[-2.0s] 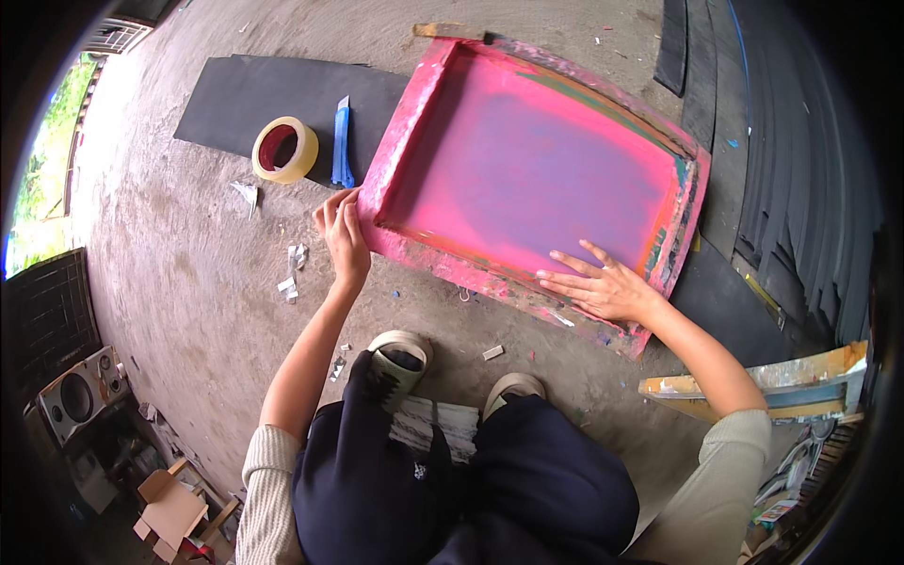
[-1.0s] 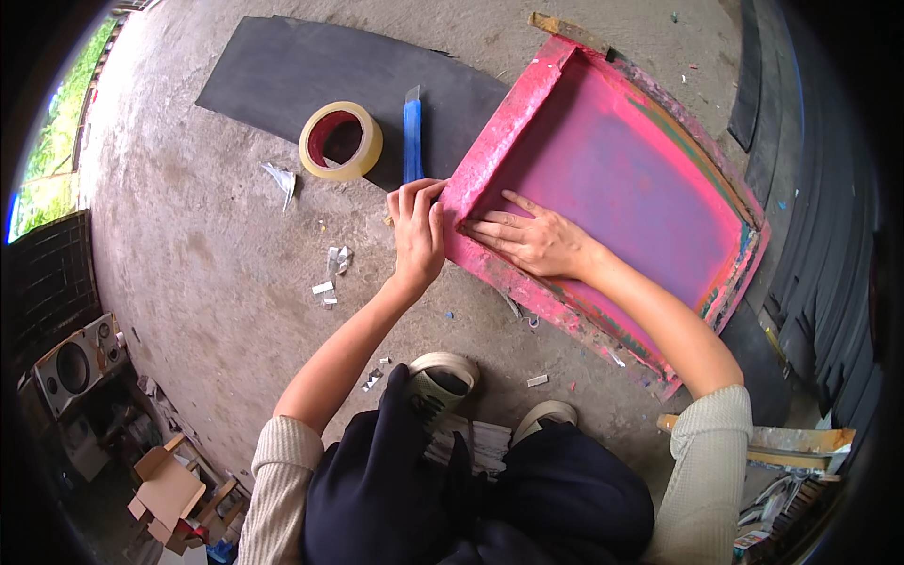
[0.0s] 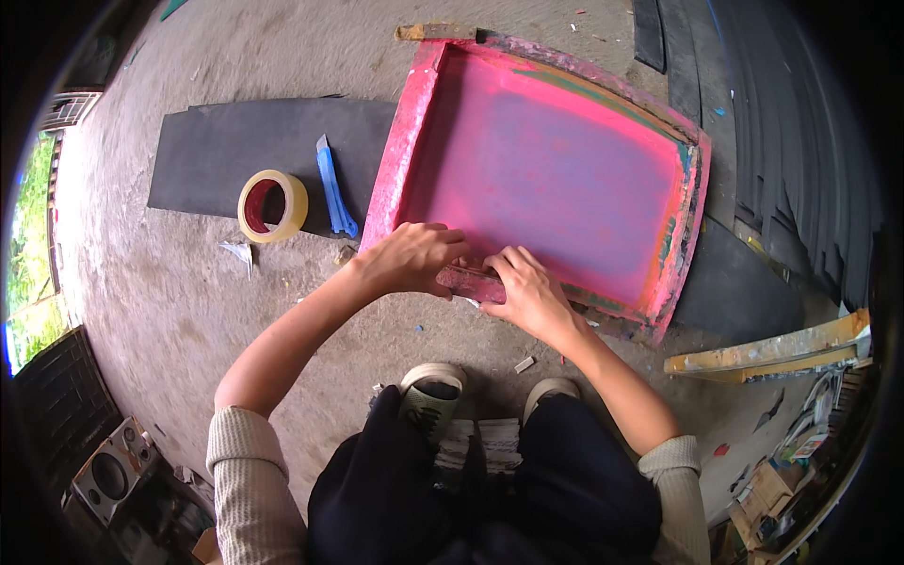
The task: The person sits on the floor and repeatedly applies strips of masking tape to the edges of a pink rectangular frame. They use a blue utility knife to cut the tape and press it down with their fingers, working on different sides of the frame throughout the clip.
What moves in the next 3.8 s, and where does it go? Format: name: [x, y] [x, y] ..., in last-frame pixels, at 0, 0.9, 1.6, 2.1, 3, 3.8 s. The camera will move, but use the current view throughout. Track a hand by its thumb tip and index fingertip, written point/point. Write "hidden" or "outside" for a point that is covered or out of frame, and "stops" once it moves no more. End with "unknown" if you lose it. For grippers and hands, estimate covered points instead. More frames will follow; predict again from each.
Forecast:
pink screen-printing frame: [544, 177] [546, 181] [562, 193] [568, 194] [575, 190] [560, 188]
left hand: [447, 294]/[465, 259] [406, 289]/[415, 247] [525, 315]/[560, 285] [532, 312]/[566, 289] [559, 303]/[600, 306] [407, 283]/[435, 246]
right hand: [486, 306]/[490, 264] [468, 302]/[483, 268] [555, 319]/[566, 294] [598, 337]/[620, 309] [649, 310]/[662, 287] [597, 326]/[605, 294]

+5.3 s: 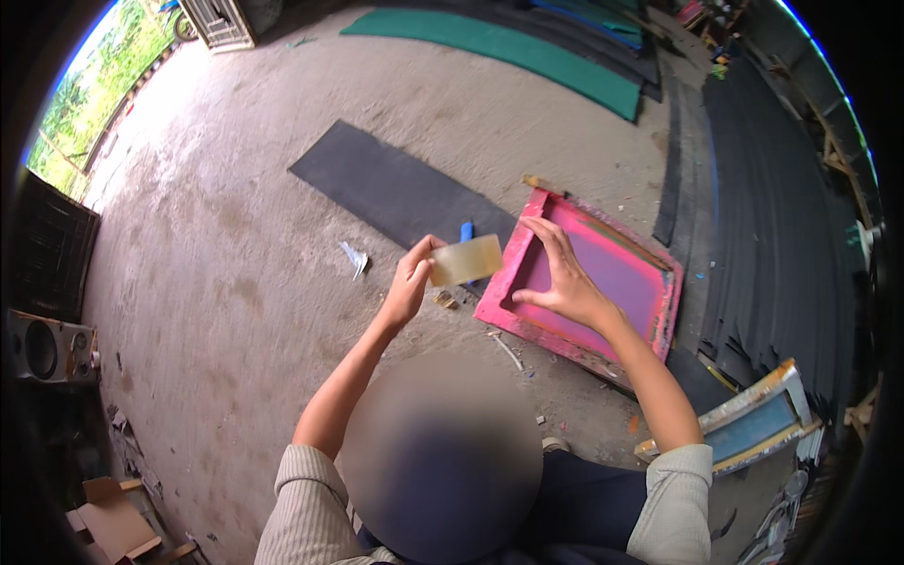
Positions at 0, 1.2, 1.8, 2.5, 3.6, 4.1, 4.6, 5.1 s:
roll of clear yellowish tape: [465, 260] [671, 441] [619, 369] [596, 325] [467, 291] [442, 285] [442, 298] [445, 298]
left hand: [431, 264]/[445, 256] [647, 453]/[686, 425] [655, 348]/[653, 317] [597, 332]/[581, 310] [483, 284]/[458, 279] [463, 282]/[446, 269] [466, 293]/[448, 283] [467, 293]/[448, 285]
right hand: [517, 297]/[526, 222] [650, 452]/[691, 407] [648, 343]/[657, 339] [671, 330]/[669, 330] [629, 382]/[651, 389] [635, 384]/[655, 389] [642, 392]/[663, 387] [478, 339]/[496, 307]

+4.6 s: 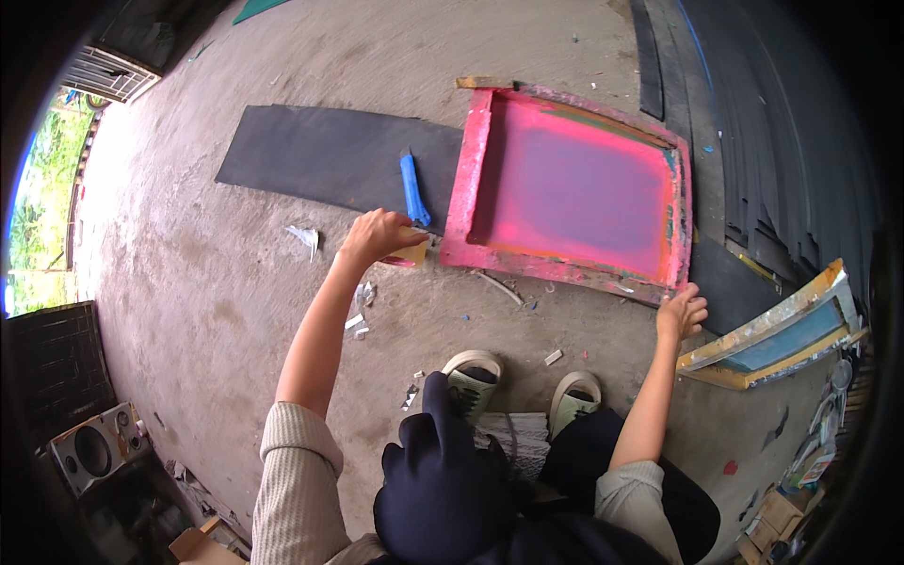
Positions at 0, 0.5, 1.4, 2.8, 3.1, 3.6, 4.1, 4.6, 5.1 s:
roll of clear yellowish tape: [404, 250] [410, 250] [416, 249] [372, 247] [375, 176] [372, 189] stops
blue utility knife: [412, 189] [412, 189] [489, 185] [477, 224] [426, 185] [412, 195] stops
cut strip of clear tape: hidden hidden hidden [530, 267] [530, 267] [530, 267] [592, 266] [594, 264] [671, 296]
left hand: [429, 237]/[408, 231] [429, 237]/[409, 232] [428, 238]/[405, 231] [381, 234]/[363, 227] [384, 204]/[369, 188] [403, 224]/[396, 208] [461, 246]/[464, 237] [458, 246]/[456, 237] [449, 219]/[438, 192]
right hand: [670, 300]/[694, 292] [458, 285]/[467, 244] [481, 180]/[488, 188] [464, 246]/[482, 234] [420, 201]/[434, 190] [524, 230]/[519, 208] [664, 291]/[665, 280] [669, 293]/[671, 291] [743, 295]/[750, 288]

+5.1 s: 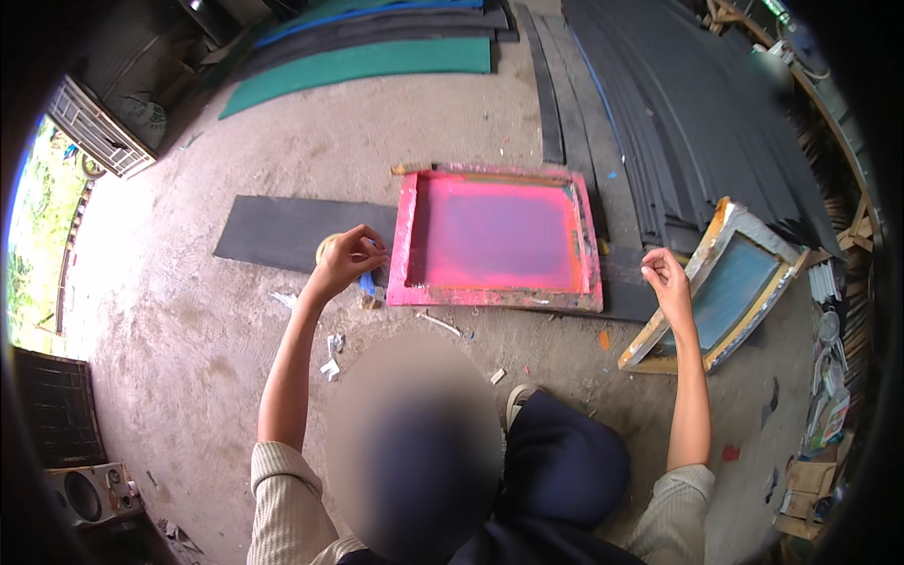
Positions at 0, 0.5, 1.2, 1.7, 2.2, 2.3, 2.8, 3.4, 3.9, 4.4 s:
cut strip of clear tape: [516, 260] [539, 282] [541, 289] [532, 250] [500, 265] [498, 268] [496, 275] stops
left hand: [384, 260]/[376, 244] [349, 224]/[346, 213] [337, 202]/[334, 197] [355, 205]/[357, 201] [392, 248]/[389, 255] [398, 259]/[394, 267] [409, 279]/[400, 280] [410, 288]/[400, 282] [412, 293]/[404, 284] [409, 297]/[403, 287]
right hand: [643, 271]/[646, 262] [714, 249]/[715, 243] [719, 239]/[720, 231] [694, 234]/[690, 231] [622, 265]/[624, 267] [610, 272]/[612, 275] [592, 290]/[597, 292] [592, 294]/[595, 293] stops

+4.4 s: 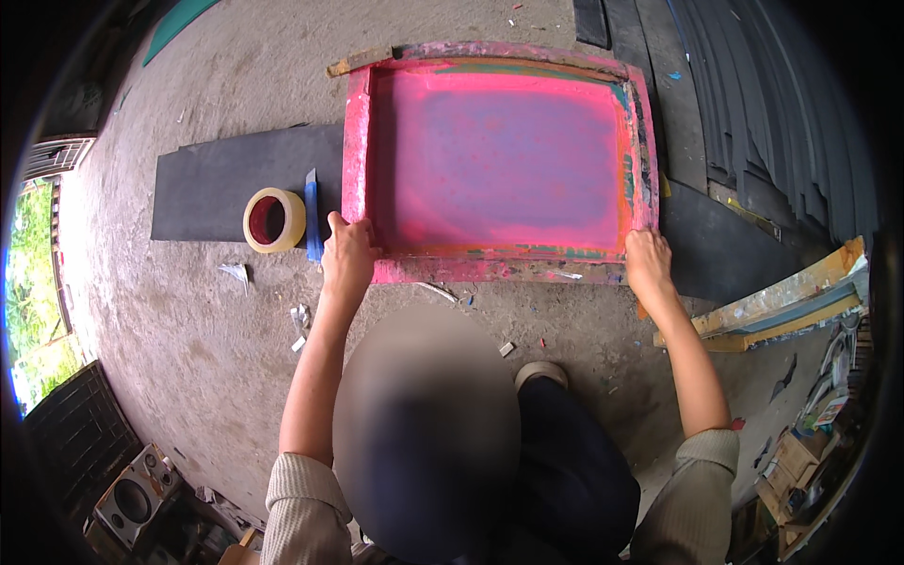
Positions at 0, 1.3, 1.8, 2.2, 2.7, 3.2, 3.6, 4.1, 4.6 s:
left hand: [377, 253]/[367, 241] [409, 288]/[437, 219] [386, 282]/[407, 226] [362, 271]/[362, 232] [364, 263]/[366, 251] [358, 279]/[366, 266] [362, 283]/[372, 267] [345, 295]/[365, 271] [477, 292]/[471, 241]
right hand: [638, 253]/[633, 248] [558, 289]/[563, 256] [626, 278]/[621, 257] [647, 276]/[649, 249] [642, 267]/[641, 262] [644, 276]/[639, 269] [640, 281]/[634, 267] [647, 299]/[642, 272] [511, 284]/[501, 245]

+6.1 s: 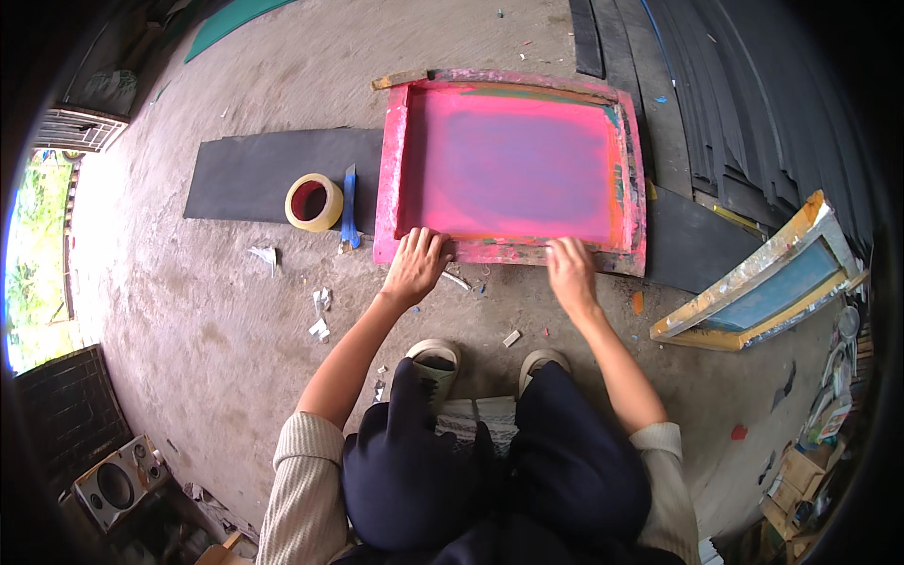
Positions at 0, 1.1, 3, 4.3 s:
pink screen-printing frame: [511, 169] [506, 170] [543, 112] [514, 171]
cut strip of clear tape: [506, 251] [507, 257] [563, 222] [613, 186]
left hand: [448, 257]/[444, 236] [399, 246]/[381, 229] [407, 195]/[367, 173] [407, 235]/[384, 210]
right hand: [547, 251]/[547, 245] [435, 247]/[439, 245] [709, 179]/[729, 175] [593, 250]/[616, 227]

